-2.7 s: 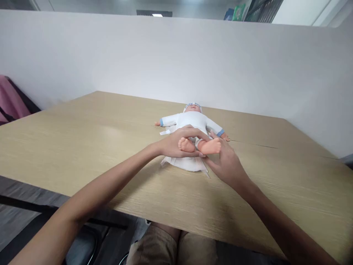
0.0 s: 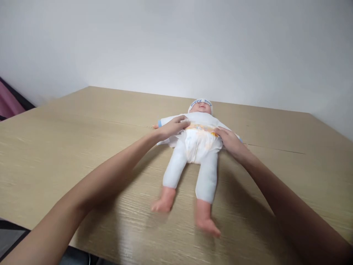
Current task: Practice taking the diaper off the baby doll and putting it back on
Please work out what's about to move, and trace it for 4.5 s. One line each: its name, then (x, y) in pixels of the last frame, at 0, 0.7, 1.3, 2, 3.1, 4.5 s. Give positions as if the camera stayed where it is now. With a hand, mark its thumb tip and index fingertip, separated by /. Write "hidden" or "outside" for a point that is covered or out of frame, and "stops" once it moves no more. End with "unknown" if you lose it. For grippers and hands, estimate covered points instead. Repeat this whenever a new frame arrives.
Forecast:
white diaper with orange print: (198, 143) (206, 156) (201, 158) (199, 160) (198, 152) (195, 154)
left hand: (192, 123)/(186, 126) (210, 130)/(208, 128) (225, 154)/(220, 140) (220, 156)/(219, 138) (168, 141)/(172, 136) (186, 132)/(182, 133)
right hand: (214, 127)/(211, 133) (227, 154)/(226, 152) (221, 153)/(228, 155) (216, 138)/(224, 146) (221, 146)/(212, 138) (189, 133)/(184, 124)

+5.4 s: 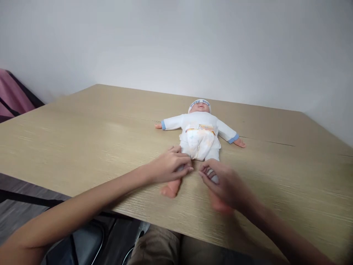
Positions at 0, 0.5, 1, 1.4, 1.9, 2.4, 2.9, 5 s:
baby doll in white outfit: (200, 127) (200, 127) (200, 127) (200, 127) (200, 127) (200, 127) (200, 127) outside
white diaper with orange print: (199, 142) (200, 140) (199, 140) (199, 142) (199, 142) (198, 143) (199, 144) outside
left hand: (193, 169)/(186, 171) (195, 155)/(185, 157) (193, 153)/(186, 155) (192, 153)/(185, 147) (194, 153)/(187, 148) (193, 146)/(193, 145) (190, 142)/(189, 146) outside/(168, 259)
right hand: (204, 170)/(203, 172) (200, 160)/(202, 161) (199, 160)/(202, 159) (204, 153)/(213, 151) (205, 155)/(206, 157) (204, 155)/(206, 158) (205, 153)/(208, 158) (264, 217)/(246, 188)

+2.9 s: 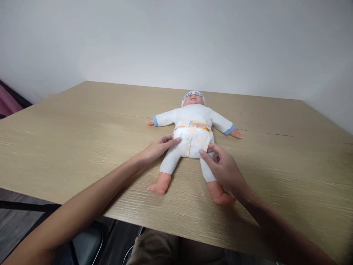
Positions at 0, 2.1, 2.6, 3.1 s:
baby doll in white outfit: (193, 124) outside outside outside
white diaper with orange print: (192, 140) outside outside outside
left hand: (183, 138)/(183, 143) outside outside outside
right hand: (200, 149)/(203, 154) (262, 219)/(242, 187) outside (205, 263)/(199, 241)

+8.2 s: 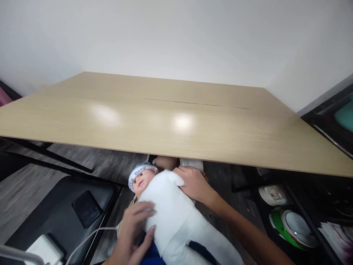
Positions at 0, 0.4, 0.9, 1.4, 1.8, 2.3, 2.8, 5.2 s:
baby doll in white outfit: (176, 217) (177, 235) (202, 195) (196, 184) (188, 164) (185, 138) (183, 115) (182, 95)
white diaper with orange print: (191, 164) (191, 164) hidden hidden hidden hidden hidden (193, 185)
left hand: (151, 225)/(155, 211) (144, 232)/(139, 213) (162, 174)/(164, 158) (151, 161)/(156, 149) (151, 141)/(147, 135) (156, 122)/(150, 119) (159, 105)/(153, 103) (191, 180)/(185, 179)
right hand: (178, 181)/(176, 179) (191, 189)/(180, 183) (221, 162)/(217, 156) (224, 157)/(222, 150) (217, 146)/(218, 142) (206, 125)/(209, 125) (200, 107)/(204, 108) (204, 179)/(203, 182)

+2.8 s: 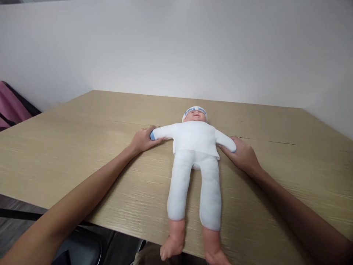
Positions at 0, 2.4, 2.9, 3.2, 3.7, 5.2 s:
baby doll in white outfit: (195, 149) (196, 130) stops
white diaper with orange print: hidden outside outside outside outside (191, 240)
left hand: (165, 138)/(157, 132) outside outside unknown
right hand: (220, 144)/(224, 143) outside outside unknown

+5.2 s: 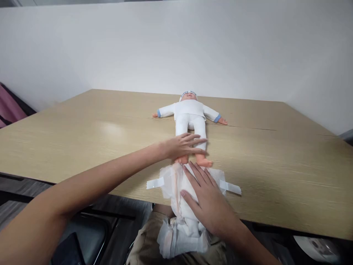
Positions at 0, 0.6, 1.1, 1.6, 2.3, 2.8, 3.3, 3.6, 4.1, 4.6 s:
baby doll in white outfit: (189, 116) (188, 112) (186, 107) (185, 110) (187, 114) (187, 116) (187, 112) stops
white diaper with orange print: (186, 202) (185, 190) (184, 151) (182, 143) (182, 141) (182, 141) (182, 139) (187, 123) (188, 119) (189, 131)
left hand: (181, 153)/(205, 153) (204, 132)/(211, 126) (203, 101)/(204, 93) (202, 111)/(203, 102) (167, 144)/(175, 138) (156, 145)/(172, 145) (170, 146)/(172, 143) (177, 114)/(178, 113) (183, 104)/(179, 109) unknown
right hand: (183, 190)/(182, 167) (179, 176)/(178, 157) (176, 129)/(174, 120) (191, 126)/(189, 127) (205, 143)/(194, 140) (208, 143)/(196, 144) (194, 149)/(190, 144) (199, 119)/(199, 123) (195, 105)/(194, 110) (203, 115)/(203, 123)

